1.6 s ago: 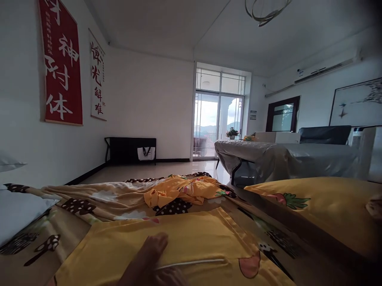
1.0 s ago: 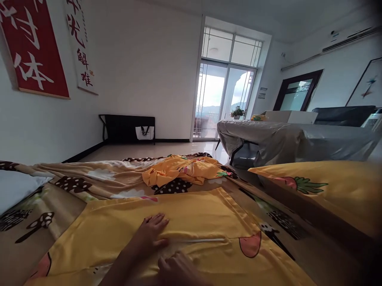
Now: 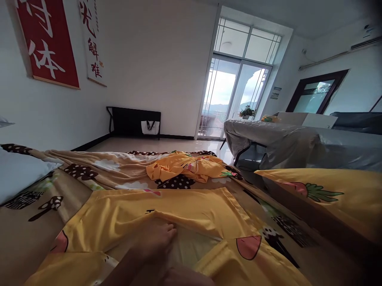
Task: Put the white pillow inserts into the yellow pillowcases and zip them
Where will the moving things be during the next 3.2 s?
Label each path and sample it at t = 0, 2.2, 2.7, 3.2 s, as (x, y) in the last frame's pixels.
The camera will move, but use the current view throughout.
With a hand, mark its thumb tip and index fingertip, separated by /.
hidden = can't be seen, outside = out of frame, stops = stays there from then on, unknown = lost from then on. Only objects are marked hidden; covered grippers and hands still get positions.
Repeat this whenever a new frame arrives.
left hand: (170, 242)/(178, 236) (150, 237)/(149, 241) (170, 246)/(177, 230) unknown
right hand: outside (182, 226)/(176, 228) (179, 228)/(173, 228) (173, 243)/(165, 228)

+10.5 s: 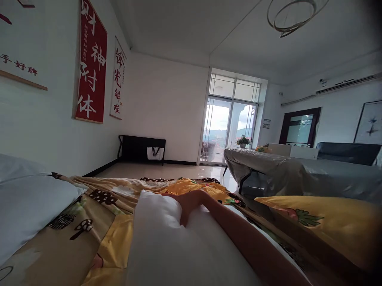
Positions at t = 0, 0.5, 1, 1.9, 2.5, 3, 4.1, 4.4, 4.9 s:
yellow fruit-print pillowcase: (115, 250) (115, 250) (115, 250) (115, 250) (115, 250) (115, 250) outside outside outside
white pillow insert: (191, 246) (210, 252) (266, 189) (213, 250) (227, 245) (211, 255) (218, 235) (214, 232) (215, 230)
right hand: (188, 230)/(159, 201) (201, 215)/(190, 199) (251, 131)/(262, 132) (210, 196)/(208, 197) (235, 235)/(207, 203) (218, 230)/(224, 234) (157, 265)/(155, 251) outside/(149, 273) (162, 252)/(161, 247)

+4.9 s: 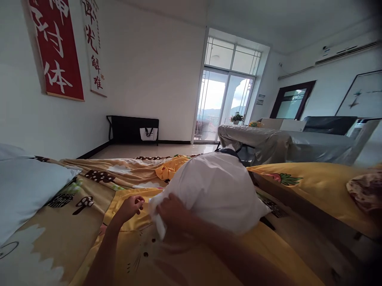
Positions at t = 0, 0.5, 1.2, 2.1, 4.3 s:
white pillow insert: (212, 195) (255, 161) (234, 215) (231, 212) (223, 215)
left hand: (144, 202)/(144, 203) (145, 201)/(146, 203) (184, 211)/(175, 181) (164, 195)/(163, 191) unknown
right hand: (165, 217)/(163, 213) (238, 112)/(239, 117) (187, 196)/(177, 188) (201, 221)/(195, 220) (190, 204)/(190, 201)

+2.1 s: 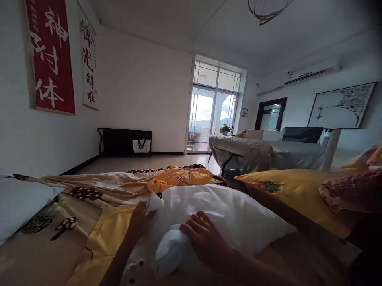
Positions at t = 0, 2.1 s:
right hand: (189, 235)/(184, 235) (181, 218)/(180, 215)

